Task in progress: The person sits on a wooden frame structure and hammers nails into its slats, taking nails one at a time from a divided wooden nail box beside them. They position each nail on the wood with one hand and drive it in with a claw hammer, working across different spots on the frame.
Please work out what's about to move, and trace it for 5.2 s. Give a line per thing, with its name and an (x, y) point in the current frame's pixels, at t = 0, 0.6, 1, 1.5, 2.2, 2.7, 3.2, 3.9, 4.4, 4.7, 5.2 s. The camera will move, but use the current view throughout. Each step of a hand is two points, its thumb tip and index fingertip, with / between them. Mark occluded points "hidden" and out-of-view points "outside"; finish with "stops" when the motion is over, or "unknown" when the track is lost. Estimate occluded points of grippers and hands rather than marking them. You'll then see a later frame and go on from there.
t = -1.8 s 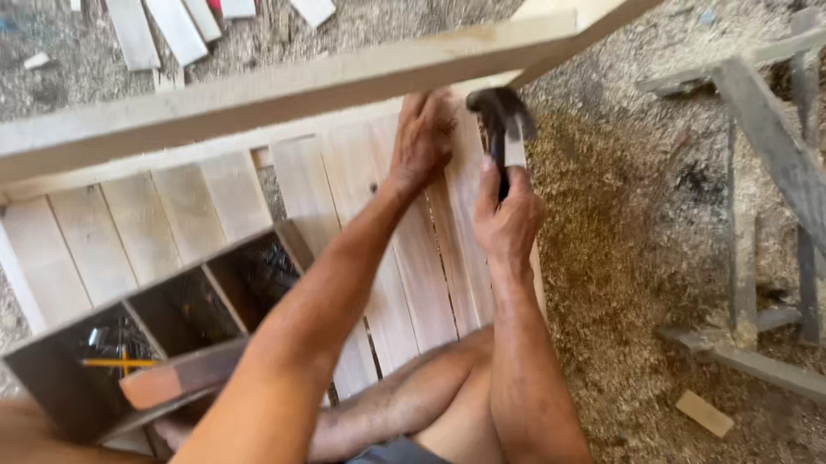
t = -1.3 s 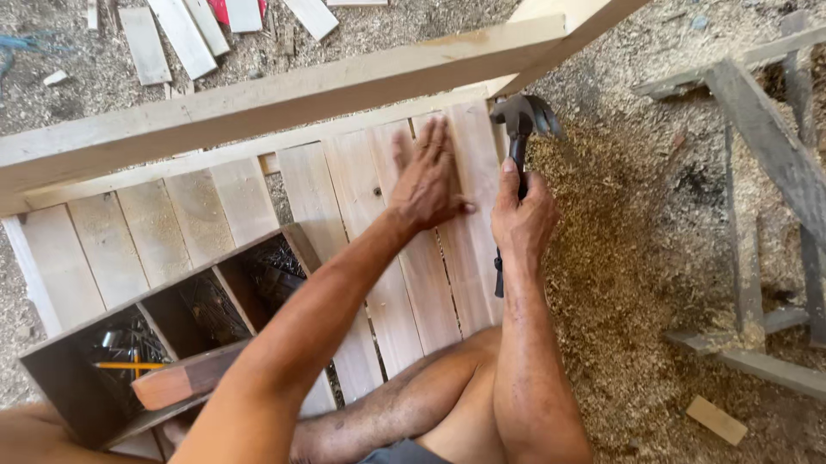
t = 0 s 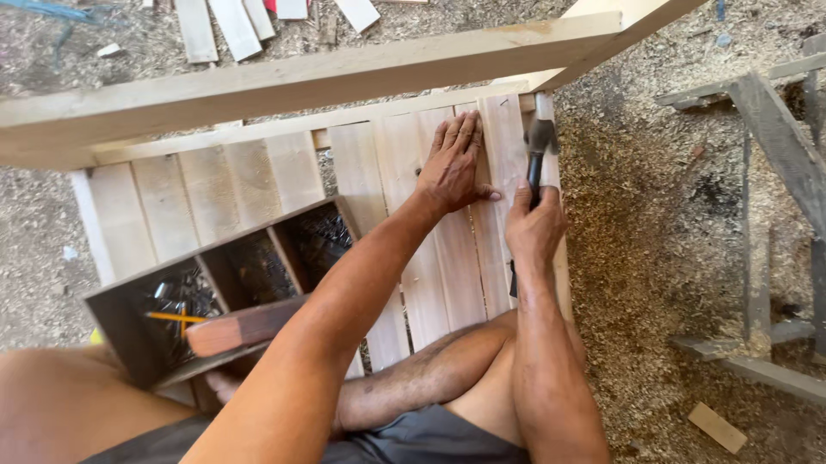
black claw hammer: (533, 180) (410, 205) (402, 231) stops
reddish-brown wooden wedge block: (252, 326) (252, 326) (272, 315) (482, 291) (470, 222) (476, 228) (503, 235) (544, 213) (557, 207) (565, 203) (505, 226)
pale wooden slat: (508, 200) (508, 200) (508, 200) (508, 200) (508, 200) (508, 200) (542, 207) (541, 203) (539, 218) (541, 221) (529, 207)
left hand: (502, 202)/(475, 117) (374, 305)/(359, 222) (287, 326)/(270, 287) (367, 305)/(364, 282) (413, 208)/(418, 187) (529, 188)/(508, 131) (544, 178)/(521, 127) (525, 149)/(525, 116) (520, 164)/(519, 125) (515, 161)/(523, 122) (516, 172)/(514, 137)
right hand: (529, 181)/(534, 193) (399, 224)/(420, 201) (300, 317)/(302, 276) (474, 309)/(499, 295) (444, 223)/(466, 217) (418, 227)/(437, 216) (477, 251)/(483, 228) (552, 244)/(536, 199) (583, 224)/(560, 187) (589, 222)/(562, 188) (502, 262)/(527, 214)

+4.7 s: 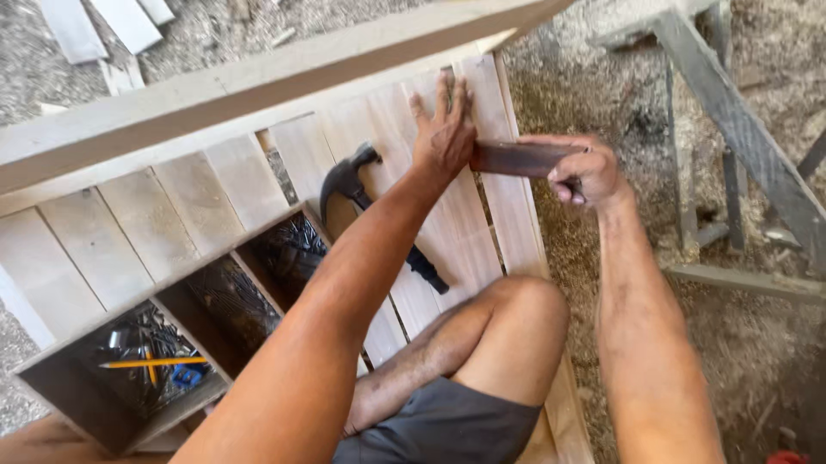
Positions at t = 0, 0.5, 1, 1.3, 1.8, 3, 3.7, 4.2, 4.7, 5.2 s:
black claw hammer: (374, 213) (374, 213) (374, 213) (374, 213) (374, 213) (374, 213) (374, 213) (423, 223) (470, 239) (561, 178)
reddish-brown wooden wedge block: (527, 160) (471, 191) (501, 198) (464, 202) (445, 190) (477, 196) (355, 239) (397, 270) stops
left hand: (468, 122)/(470, 81) (471, 134)/(463, 97) (467, 128)/(452, 88) (442, 125)/(452, 84) (443, 121)/(457, 84) (439, 129)/(458, 92) (440, 121)/(457, 90) (438, 117)/(459, 84) (433, 130)/(455, 93) (422, 135)/(455, 96)
right hand: (550, 174)/(519, 144) (474, 226)/(490, 174) (512, 235)/(502, 181) (469, 239)/(486, 183) (409, 237)/(447, 194) (457, 251)/(474, 201) (388, 241)/(394, 209) (433, 231)/(434, 202) (490, 236)/(487, 221) (539, 180)/(535, 197)

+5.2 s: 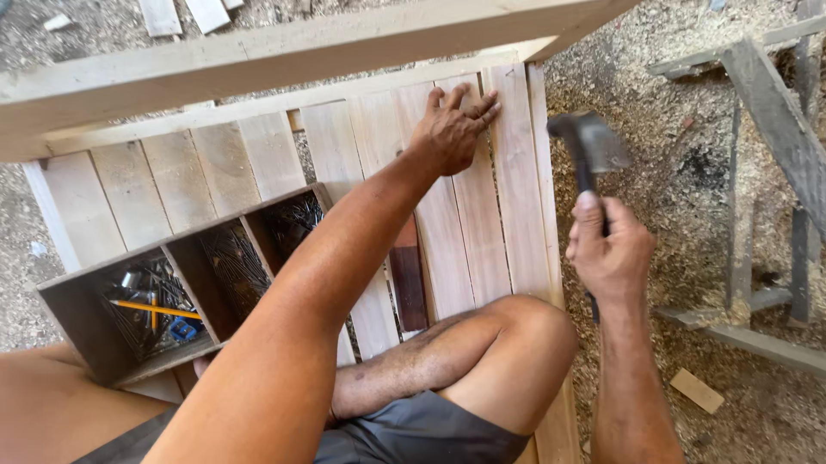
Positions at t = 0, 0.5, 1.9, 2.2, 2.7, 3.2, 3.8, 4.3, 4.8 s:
black claw hammer: (587, 193) (590, 147) (530, 128) (528, 119) (576, 154) (555, 155) (461, 153) (455, 165) (455, 165)
left hand: (458, 139)/(497, 105) (462, 147)/(495, 106) (500, 169)/(511, 128) (505, 169)/(511, 130) (521, 185)/(516, 132) (513, 193)/(498, 129) (496, 218)/(497, 193) (491, 240)/(504, 182) (504, 241)/(501, 173)
right hand: (567, 196)/(562, 215) (587, 146)/(568, 176) (529, 135)/(528, 162) (525, 134)/(529, 164) (567, 171)/(573, 182) (547, 164)/(567, 179) (455, 167)/(470, 153) (480, 160)/(539, 141) (493, 157)/(540, 144)

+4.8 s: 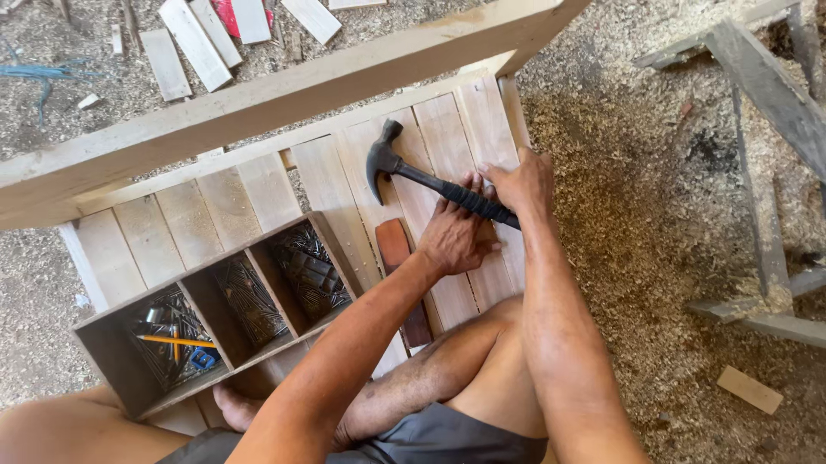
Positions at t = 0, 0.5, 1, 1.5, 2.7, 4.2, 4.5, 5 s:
black claw hammer: (432, 183) (432, 183) (432, 183) (432, 183) (432, 183) (432, 183) (433, 209) (490, 213)
reddish-brown wooden wedge block: (404, 282) (404, 282) (404, 282) (404, 282) (404, 282) (404, 282) (404, 282) (408, 257)
pale wooden slat: (507, 184) (512, 181) (508, 181) (504, 184) (511, 189) (511, 202) stops
left hand: (500, 249)/(489, 183) (509, 248)/(498, 187) (516, 254)/(497, 184) (487, 247)/(481, 221) (496, 165)/(482, 107) (467, 164)/(468, 135) (405, 224)/(403, 197) (428, 238)/(380, 203)
right hand: (479, 169)/(525, 151) (492, 163)/(520, 151) (486, 161)/(531, 135) (494, 143)/(518, 158) (520, 188)/(525, 196) (466, 243)/(485, 216) (448, 222)/(459, 209) (480, 199)/(482, 218)

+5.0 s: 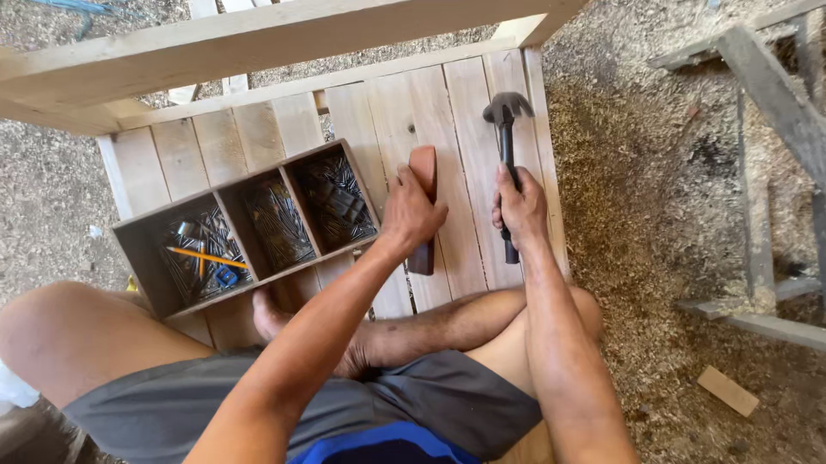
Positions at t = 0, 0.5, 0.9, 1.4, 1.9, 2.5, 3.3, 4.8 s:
black claw hammer: (507, 161) (545, 138) (529, 136) (570, 130) (591, 156) (562, 160) (458, 166) (449, 171)
reddish-brown wooden wedge block: (422, 210) (435, 167) (428, 172) (479, 75) (505, 60) (507, 73) (507, 60) (511, 72)
left hand: (441, 197)/(400, 159) (439, 228)/(464, 211) (427, 198)/(448, 180) (495, 84)/(486, 66) (514, 77)/(505, 52) (531, 93)/(512, 69) (512, 81)/(501, 61) (523, 93)/(512, 66)
right hand: (495, 161)/(494, 181) (531, 149)/(521, 167) (528, 144)/(517, 166) (577, 153)/(547, 166) (584, 190)/(556, 189) (558, 187)/(538, 184) (457, 187)/(473, 163) (443, 188)/(461, 162)

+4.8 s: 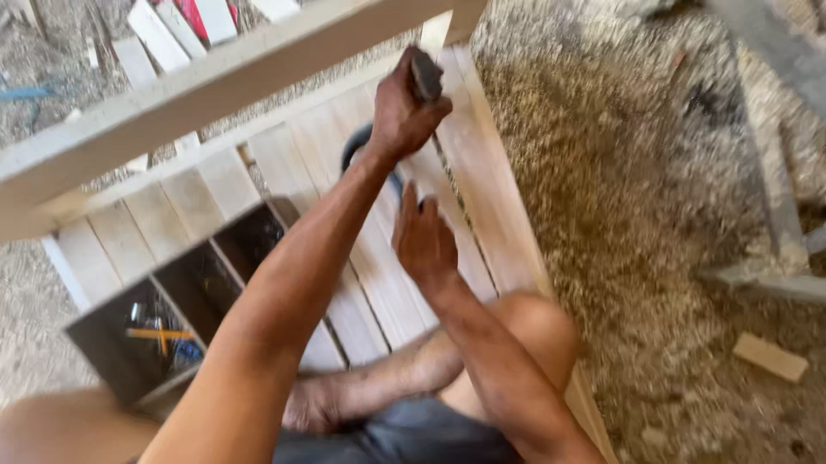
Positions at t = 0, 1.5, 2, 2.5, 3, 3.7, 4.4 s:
black claw hammer: (400, 188) (459, 99) (468, 108) (459, 107) (462, 108) (439, 149) (364, 209)
reddish-brown wooden wedge block: (423, 82) (414, 74) (415, 76) (415, 84) (424, 87) (415, 276) (377, 310)
left hand: (452, 96)/(434, 69) (438, 99)/(421, 63) (438, 100)/(418, 65) (444, 95)/(425, 69) (450, 97)/(431, 70) (442, 275)/(434, 249) (285, 228)/(287, 231)
right hand: (399, 206)/(413, 175) (465, 126)/(470, 151) (463, 135)/(463, 150) (470, 157)/(475, 159) (463, 131)/(472, 145) (423, 156)/(445, 178) (354, 222)/(386, 239)

